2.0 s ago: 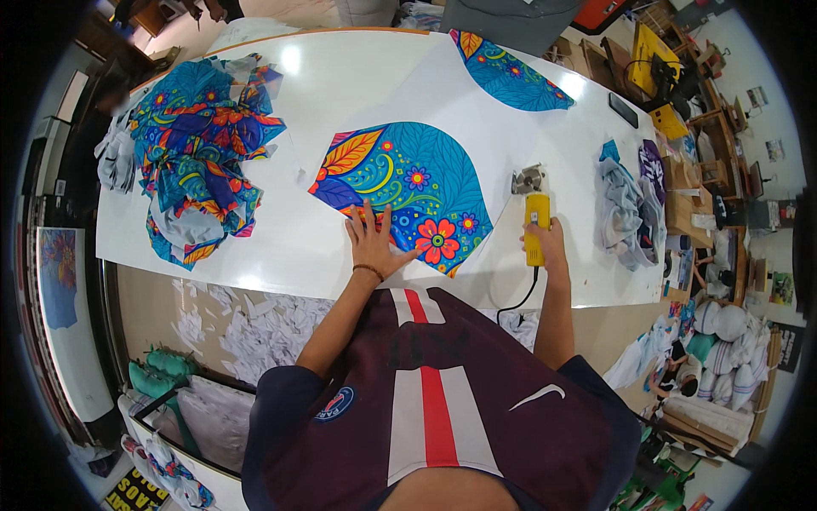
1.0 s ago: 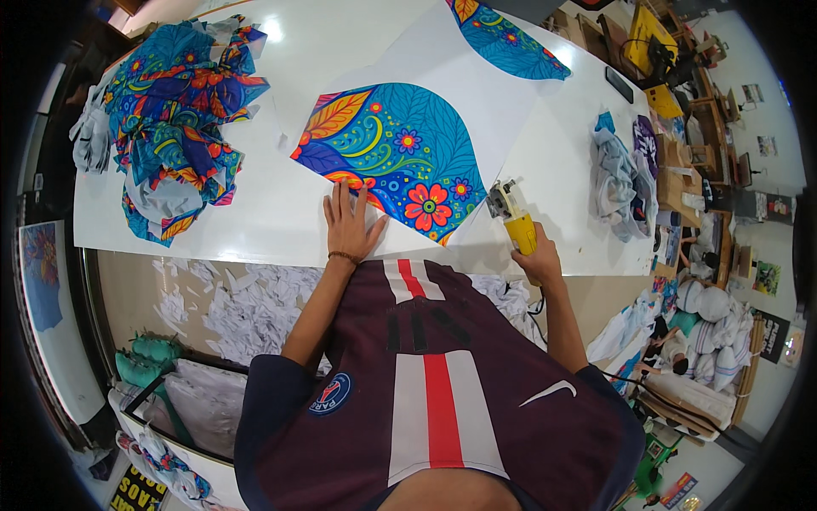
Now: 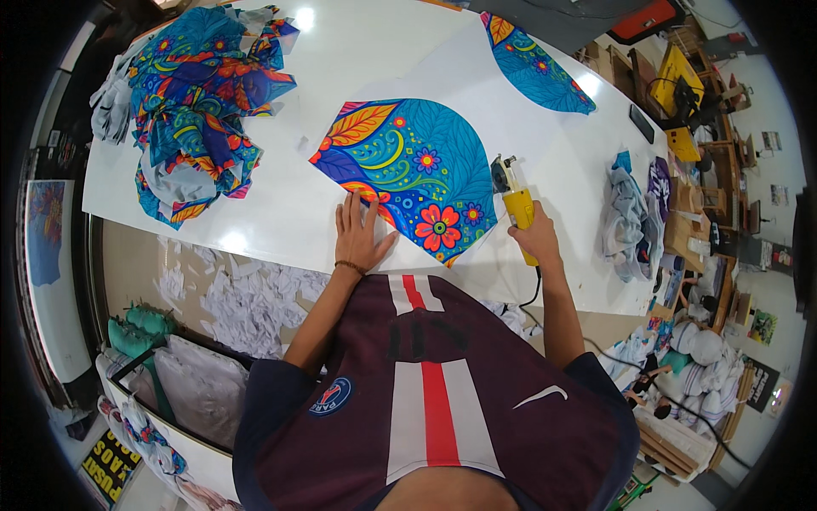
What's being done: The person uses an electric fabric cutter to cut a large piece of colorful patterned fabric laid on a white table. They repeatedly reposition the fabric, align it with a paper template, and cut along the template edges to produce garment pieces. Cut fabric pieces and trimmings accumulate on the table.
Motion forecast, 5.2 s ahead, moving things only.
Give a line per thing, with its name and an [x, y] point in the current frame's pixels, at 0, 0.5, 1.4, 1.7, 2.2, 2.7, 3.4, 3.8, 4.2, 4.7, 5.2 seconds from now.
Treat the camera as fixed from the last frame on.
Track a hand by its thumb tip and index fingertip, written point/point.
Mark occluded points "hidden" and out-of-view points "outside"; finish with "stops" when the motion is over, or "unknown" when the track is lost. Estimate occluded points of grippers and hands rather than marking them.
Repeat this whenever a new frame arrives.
yellow electric fabric cutter: [517, 202] [513, 161] [474, 103] [460, 93] [422, 87] [374, 86] [575, 155] [572, 255] [517, 266] [503, 247] [501, 228]
teal floral fabric panel: [412, 174] [412, 174] [410, 175] [409, 174] [407, 171] [407, 171] [330, 180] [398, 150] [404, 171] [380, 187] [379, 188]
left hand: [394, 234]/[374, 198] [394, 237]/[372, 200] [394, 239]/[370, 203] [396, 239]/[369, 203] [397, 238]/[373, 203] [400, 232]/[372, 199] [356, 135]/[319, 104] [486, 174]/[488, 140] [378, 197]/[343, 161] [343, 226]/[308, 199] [342, 226]/[309, 200]
right hand: [512, 229]/[528, 210] [516, 190]/[526, 164] [498, 123]/[485, 94] [484, 110]/[466, 81] [449, 101]/[429, 76] [403, 97]/[391, 77] [563, 168]/[569, 160] [556, 269]/[562, 262] [505, 288]/[514, 276] [493, 269]/[514, 260] [495, 252]/[514, 242]

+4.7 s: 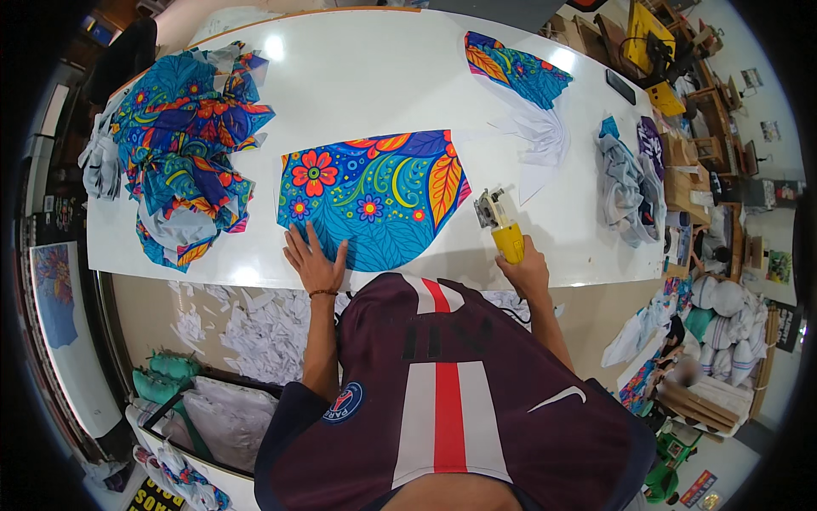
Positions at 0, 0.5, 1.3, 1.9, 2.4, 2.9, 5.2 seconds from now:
yellow electric fabric cutter: [506, 235] [500, 217] [490, 178] [482, 149] [519, 195] [535, 272] [500, 228]
teal floral fabric panel: [374, 198] [374, 199] [373, 199] [373, 199] [348, 177] [436, 170] [360, 186]
right hand: [500, 259]/[519, 247] [498, 241]/[516, 229] [487, 205]/[506, 190] [477, 173]/[497, 159] [509, 215]/[519, 203] [523, 290]/[530, 278] [502, 253]/[516, 234]

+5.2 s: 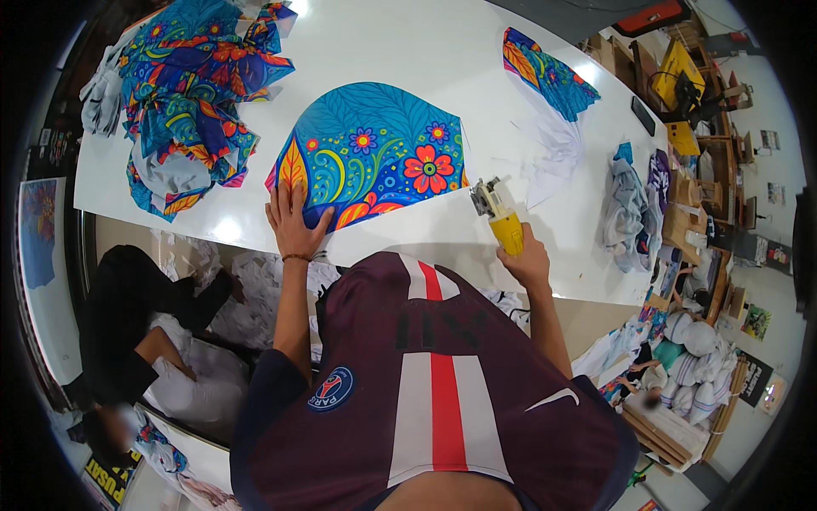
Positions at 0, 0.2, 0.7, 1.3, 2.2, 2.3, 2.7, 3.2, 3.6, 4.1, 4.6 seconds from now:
yellow electric fabric cutter: [503, 225] [501, 214] [499, 203] [495, 175] [519, 176] [534, 190] [563, 238] [576, 232] stops
teal floral fabric panel: [370, 156] [371, 152] [370, 153] [336, 150] [278, 149] [204, 139] [199, 117] stops
floral fabric with wide white margin: [551, 98] [551, 98] [551, 98] [551, 98] [551, 98] [551, 98] [551, 98] [551, 98] [543, 105] [503, 107] [494, 116]
right hand: [500, 250]/[517, 235] [498, 238]/[515, 223] [495, 227]/[513, 211] [489, 199]/[508, 184] [506, 190]/[514, 184] [519, 202]/[527, 196] [551, 241]/[554, 241] [570, 232]/[564, 234] [574, 234]/[564, 233] stops

